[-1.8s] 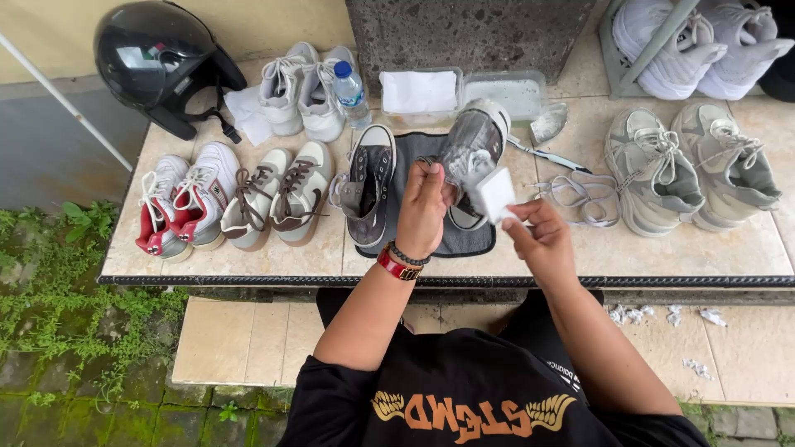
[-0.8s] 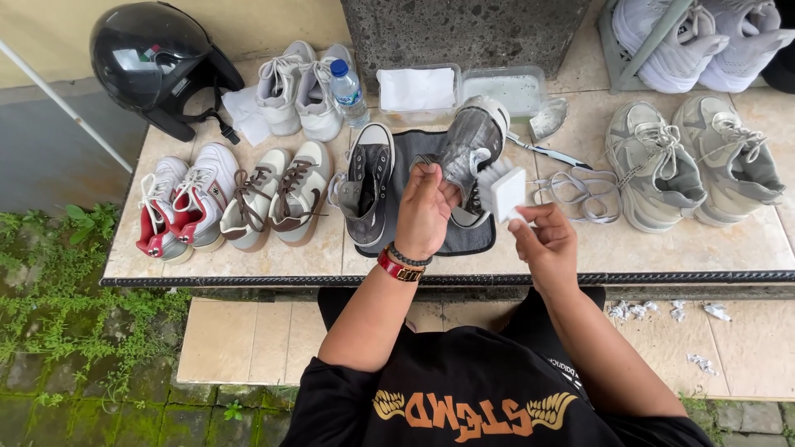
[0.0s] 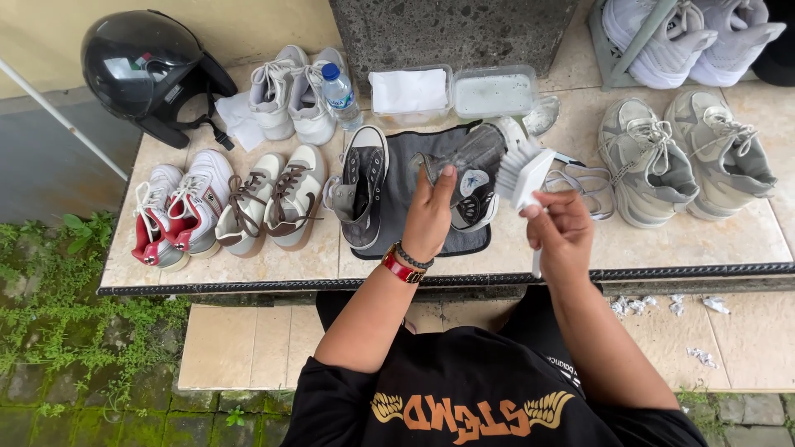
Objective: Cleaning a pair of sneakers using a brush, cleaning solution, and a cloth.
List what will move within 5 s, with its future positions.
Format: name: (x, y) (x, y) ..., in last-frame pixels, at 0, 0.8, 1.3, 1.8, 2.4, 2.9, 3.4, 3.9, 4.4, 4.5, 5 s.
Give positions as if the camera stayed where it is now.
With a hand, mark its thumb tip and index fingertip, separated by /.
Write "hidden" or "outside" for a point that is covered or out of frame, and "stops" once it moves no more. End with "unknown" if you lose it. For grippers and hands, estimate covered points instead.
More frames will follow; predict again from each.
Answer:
gray high-top canvas sneaker: (476, 170) (458, 166) (447, 165) (439, 163) (438, 162) (448, 157) (448, 152) (462, 139) (469, 166) (471, 165) (483, 156)
white long-handled scrub brush: (530, 199) (498, 198) (488, 202) (478, 207) (476, 217) (486, 212) (505, 214) (520, 230) (534, 194) (500, 206) (541, 203)
left hand: (437, 174)/(425, 162) (421, 171)/(437, 150) (412, 170)/(425, 150) (394, 163)/(415, 146) (393, 165)/(417, 149) (402, 162)/(438, 145) (404, 135)/(439, 127) (414, 90)/(446, 96) (471, 82)/(486, 119) (472, 83)/(484, 96) (497, 78)/(490, 82)
right hand: (531, 207)/(535, 197) (501, 214)/(505, 205) (493, 217)/(496, 209) (482, 222)/(483, 214) (481, 230)/(483, 222) (493, 231)/(494, 223) (509, 227)/(511, 219) (515, 231)/(517, 224) (534, 205)/(541, 190) (493, 217)/(503, 209) (540, 212)/(548, 200)

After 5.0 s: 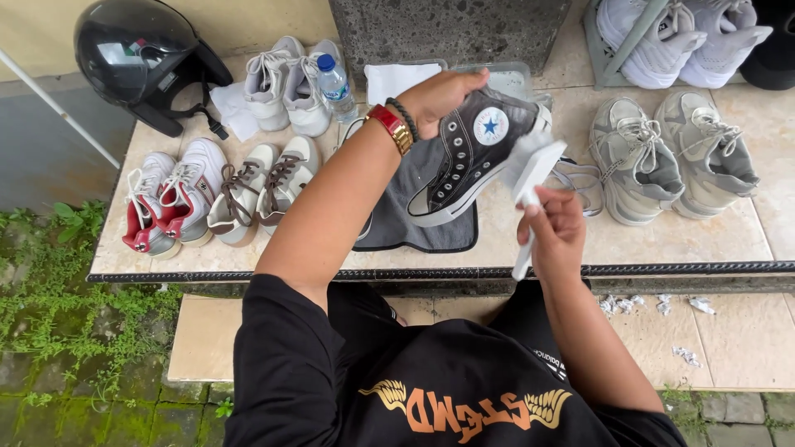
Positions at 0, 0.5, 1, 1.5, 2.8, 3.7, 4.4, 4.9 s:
gray high-top canvas sneaker: (476, 151) (484, 149) (439, 191) (435, 184) (428, 178) (429, 180) (426, 180) (423, 183)
white long-handled scrub brush: (532, 199) (499, 258) (517, 220) (481, 222) (492, 91) (498, 80) (484, 93) (485, 171)
left hand: (491, 73)/(484, 78) (486, 135)/(472, 127) (401, 226)/(398, 219) (417, 163)/(405, 181) (399, 199)/(397, 180) (407, 203)/(413, 189) (397, 207)/(401, 183) (394, 215)/(400, 186)
right hand: (530, 208)/(538, 196) (487, 271)/(502, 256) (508, 219)/(525, 212) (472, 214)/(480, 211) (509, 103)/(494, 95) (512, 91)/(502, 83) (494, 110)/(494, 98) (468, 179)/(471, 170)

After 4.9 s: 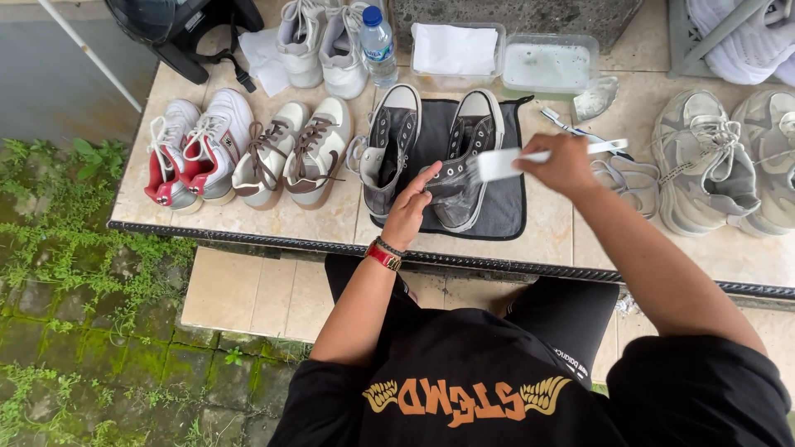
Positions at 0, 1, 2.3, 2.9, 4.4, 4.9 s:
white long-handled scrub brush: (534, 158) (536, 170) (552, 128) (501, 155) (535, 119) (541, 98)
left hand: (429, 195)/(439, 164) (445, 198)/(449, 173) (437, 189)/(437, 179) (430, 186)/(433, 195) (442, 187)/(443, 184) (439, 189)/(441, 191)
right hand: (514, 165)/(519, 155) (521, 171)/(530, 164) (537, 132)/(544, 123) (495, 167)/(494, 158) (516, 128)/(521, 121) (517, 106)/(525, 104)

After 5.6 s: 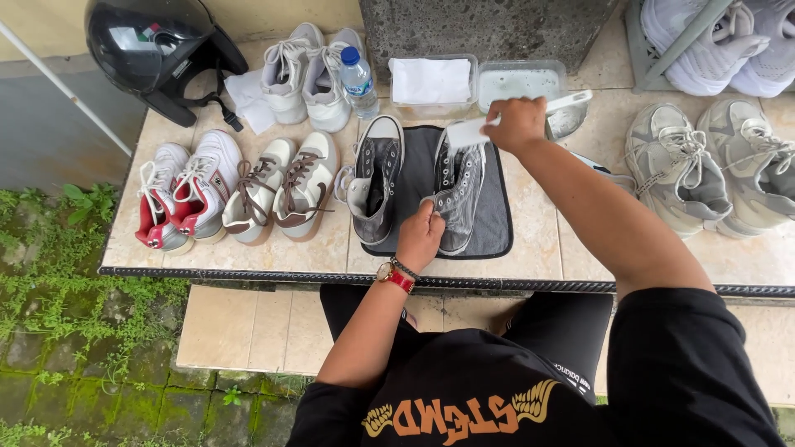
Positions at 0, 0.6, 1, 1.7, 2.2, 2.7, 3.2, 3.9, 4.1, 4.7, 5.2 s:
gray high-top canvas sneaker: (458, 189) (457, 187) (457, 184) (439, 177) (436, 185) (472, 187) (469, 181) (468, 180) (469, 183) (461, 189) (461, 216)
white long-handled scrub brush: (507, 122) (466, 132) (502, 116) (490, 211) (491, 197) (537, 136) (542, 197) (554, 226) (561, 222) (556, 219) (545, 193)
left hand: (436, 214)/(435, 216) (454, 220)/(449, 206) (459, 217)/(443, 200) (406, 208)/(399, 191) (407, 214)/(401, 200) (457, 216)/(450, 214) (496, 225)/(485, 196) (475, 185)/(470, 186) (473, 178)/(466, 169) (419, 183)/(423, 183) (422, 203)/(425, 202)
right hand: (487, 130)/(491, 124) (456, 143)/(455, 139) (488, 123)/(490, 120) (487, 218)/(486, 208) (485, 204)/(483, 194) (534, 139)/(542, 132) (536, 197)/(538, 190) (546, 221)/(547, 215) (552, 219)/(554, 212) (553, 222)/(552, 213) (540, 204)/(545, 190)

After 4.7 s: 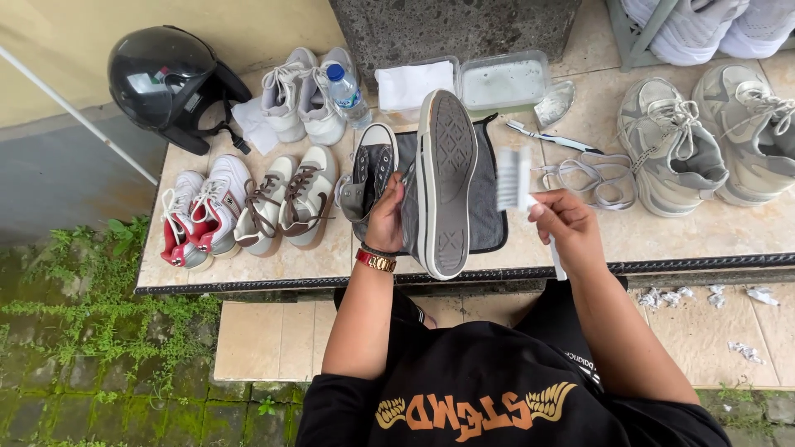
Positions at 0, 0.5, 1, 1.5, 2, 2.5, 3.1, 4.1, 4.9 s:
gray high-top canvas sneaker: (441, 184) (445, 210) (440, 194) (443, 186) (420, 182) (423, 190) stops
white long-handled scrub brush: (532, 202) (514, 178) (526, 93) (531, 94) (538, 91) stops
gray and yellow cloth: (484, 199) (484, 199) (484, 199) (484, 199) (448, 186) (440, 191) (430, 198) (423, 191) (424, 195)
left hand: (400, 181)/(404, 181) (407, 201)/(410, 199) (444, 198)/(435, 199) (443, 184)/(442, 178) (429, 174)/(422, 172) (440, 201)/(418, 183) (422, 226)/(389, 201) (428, 230)/(408, 222) (426, 229)/(409, 224)
right hand: (534, 207)/(533, 198) (517, 190)/(522, 176) (529, 103)/(531, 96) (523, 90)/(522, 87) (489, 154)/(493, 154) (442, 159)/(436, 134) (445, 175)/(448, 164) (440, 203)/(448, 194) (442, 203)/(438, 201)

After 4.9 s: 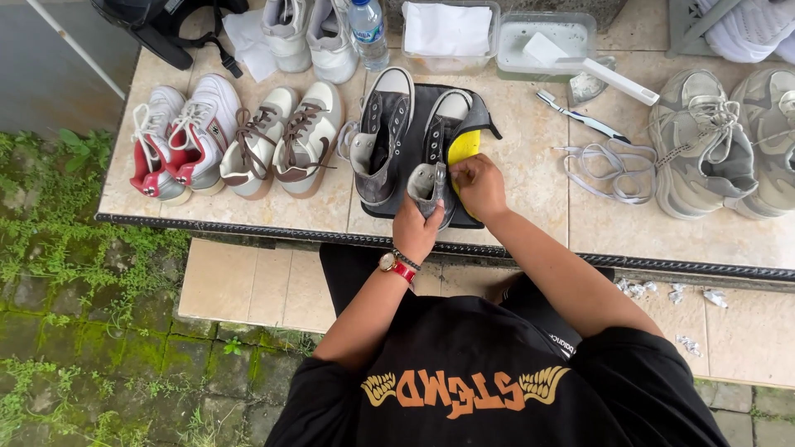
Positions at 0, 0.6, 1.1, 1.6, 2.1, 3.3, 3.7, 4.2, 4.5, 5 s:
gray high-top canvas sneaker: (439, 159) (441, 158) (442, 156) (440, 161) (439, 170) (491, 181) stops
gray high-top canvas sneaker: (381, 137) (381, 137) (381, 137) (381, 137) (385, 127) (365, 130) stops
gray and yellow cloth: (452, 161) (447, 155) (447, 145) (444, 152) (439, 156) (462, 169) (470, 169) (498, 156) stops
left hand: (439, 197)/(421, 189) (440, 202)/(425, 190) (442, 201)/(422, 173) (438, 204)/(421, 183) (393, 167)/(370, 156) (438, 161)/(434, 142) (446, 137)/(442, 137) (511, 132)/(498, 97) (489, 114)/(481, 97) (493, 115)/(488, 100)
right hand: (456, 171)/(453, 168) (490, 94)/(492, 96) (442, 110)/(446, 88) (446, 95)/(467, 97) (456, 99)/(469, 96) (510, 90)/(503, 98) (506, 105)/(504, 99) (506, 124)/(512, 104) (504, 126)/(508, 108) (499, 113)/(501, 110)

